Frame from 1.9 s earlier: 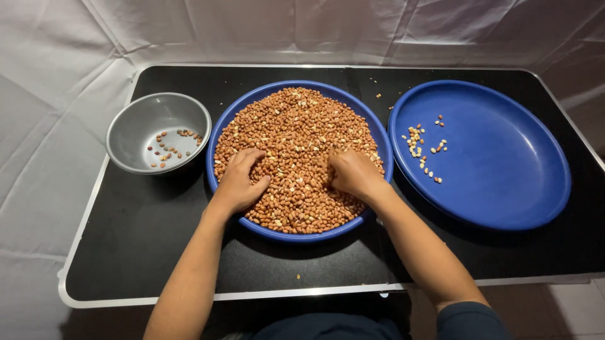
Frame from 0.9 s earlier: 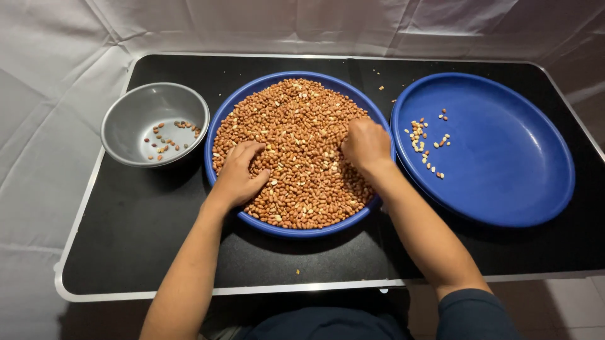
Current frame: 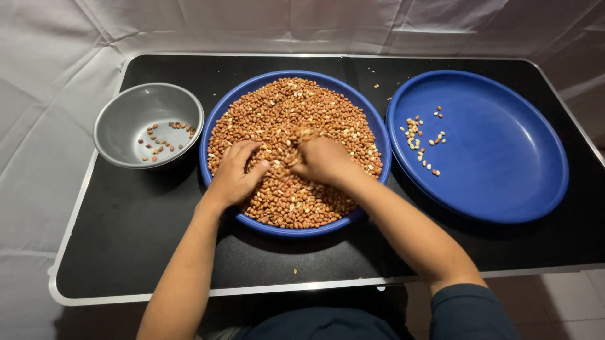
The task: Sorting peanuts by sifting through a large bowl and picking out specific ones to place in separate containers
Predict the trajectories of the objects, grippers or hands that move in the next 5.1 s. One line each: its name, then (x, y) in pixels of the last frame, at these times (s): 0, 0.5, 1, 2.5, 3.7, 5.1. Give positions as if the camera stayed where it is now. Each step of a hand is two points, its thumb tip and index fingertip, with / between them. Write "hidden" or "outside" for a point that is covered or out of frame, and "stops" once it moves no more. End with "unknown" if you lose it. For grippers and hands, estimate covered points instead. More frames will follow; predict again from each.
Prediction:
right hand: (292, 171)/(307, 163) (322, 149)/(328, 135) (305, 147)/(300, 138) (301, 158)/(302, 154) (328, 179)/(322, 171) (354, 118)/(345, 121)

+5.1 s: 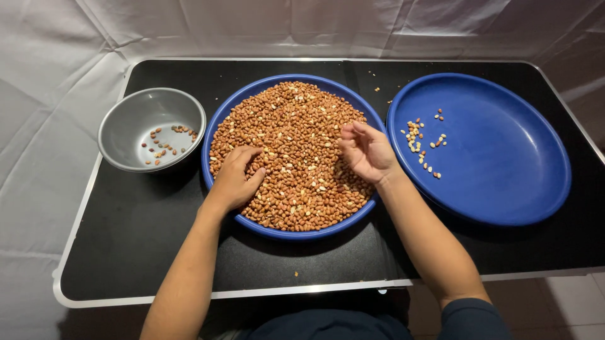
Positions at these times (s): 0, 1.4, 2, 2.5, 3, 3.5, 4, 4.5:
left hand: (264, 170)/(262, 151) (263, 170)/(262, 151) (263, 171)/(262, 151) (265, 171)/(262, 152) (263, 172)/(263, 152) (266, 169)/(256, 145) (270, 110)/(280, 123) (287, 84)/(298, 104)
right hand: (353, 122)/(345, 125) (332, 196)/(322, 191) (308, 204)/(299, 199) (349, 136)/(351, 145) (414, 91)/(419, 101) (383, 102)/(361, 123) (324, 107)/(322, 128) (351, 79)/(313, 106)

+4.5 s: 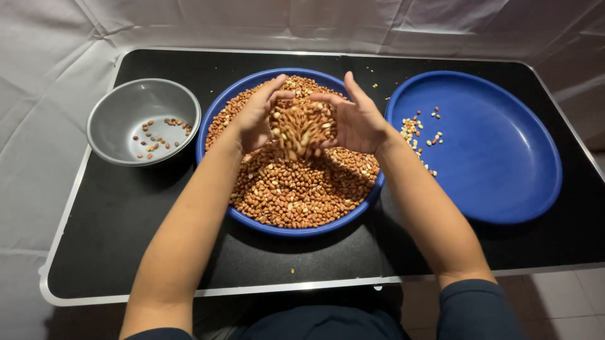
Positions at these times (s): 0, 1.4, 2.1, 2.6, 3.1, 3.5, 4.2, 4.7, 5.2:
left hand: (285, 76)/(295, 97) (277, 137)/(267, 120) (293, 146)/(279, 115) (256, 146)/(264, 111) (263, 149)/(262, 129) (278, 164)/(269, 134) (275, 171)/(273, 136) (259, 167)/(270, 134) (283, 180)/(272, 140)
right hand: (351, 72)/(310, 99) (307, 148)/(310, 123) (311, 135)/(307, 138) (337, 158)/(316, 119) (318, 172)/(311, 166) (325, 165)/(319, 160) (322, 166)/(313, 156) (315, 177)/(305, 175) (322, 165)/(315, 156)

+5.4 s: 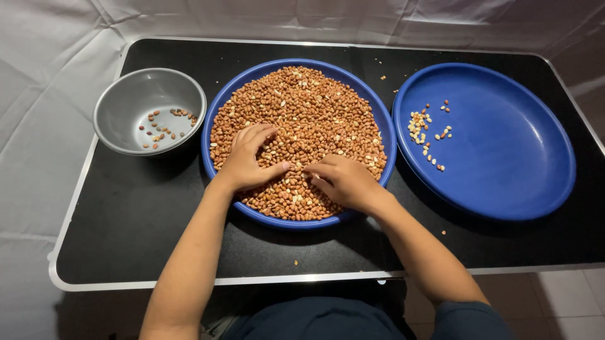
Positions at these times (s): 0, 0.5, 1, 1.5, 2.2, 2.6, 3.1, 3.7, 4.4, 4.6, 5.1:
left hand: (289, 170)/(276, 131) (290, 164)/(276, 130) (264, 137)/(271, 127) (263, 135)/(272, 128) (256, 132)/(273, 130) (269, 137)/(272, 132) (274, 139)/(272, 132) (265, 141)/(271, 130) (260, 144)/(271, 131) (261, 144)/(270, 131) (265, 141)/(270, 132)
right hand: (313, 181)/(306, 170) (308, 178)/(306, 174) (339, 138)/(334, 139) (336, 182)/(322, 174) (336, 165)/(325, 157) (297, 216)/(292, 173) (344, 145)/(349, 127) (352, 146)/(356, 124) (305, 132)/(308, 128) (342, 95)/(336, 99) (316, 115)/(309, 104)

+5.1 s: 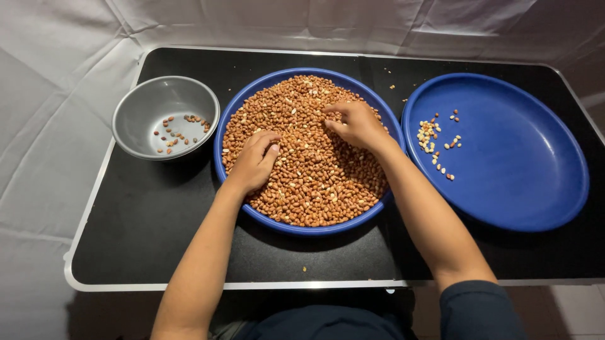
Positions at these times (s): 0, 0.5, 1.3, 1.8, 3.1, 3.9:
left hand: (276, 148)/(281, 139) (297, 173)/(285, 137) (271, 162)/(278, 136) (272, 161)/(279, 135) (270, 154)/(280, 138) (273, 155)/(280, 139)
right hand: (327, 123)/(320, 112) (317, 170)/(311, 138) (338, 153)/(328, 139) (326, 138)/(325, 135) (371, 109)/(360, 112) (348, 181)/(347, 179)

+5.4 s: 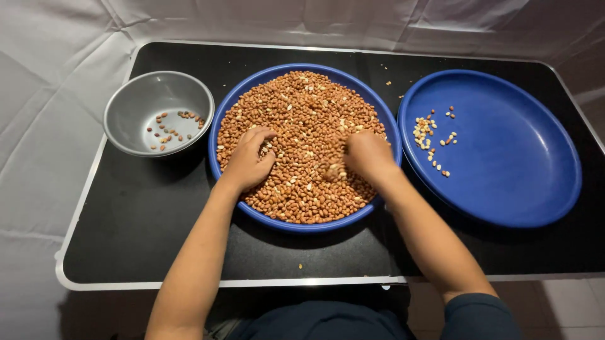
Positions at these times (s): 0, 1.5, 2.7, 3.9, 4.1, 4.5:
right hand: (344, 158)/(353, 151) (330, 149)/(320, 139) (321, 154)/(316, 150) (350, 116)/(352, 113) (354, 137)/(350, 128) (348, 147)/(340, 135)

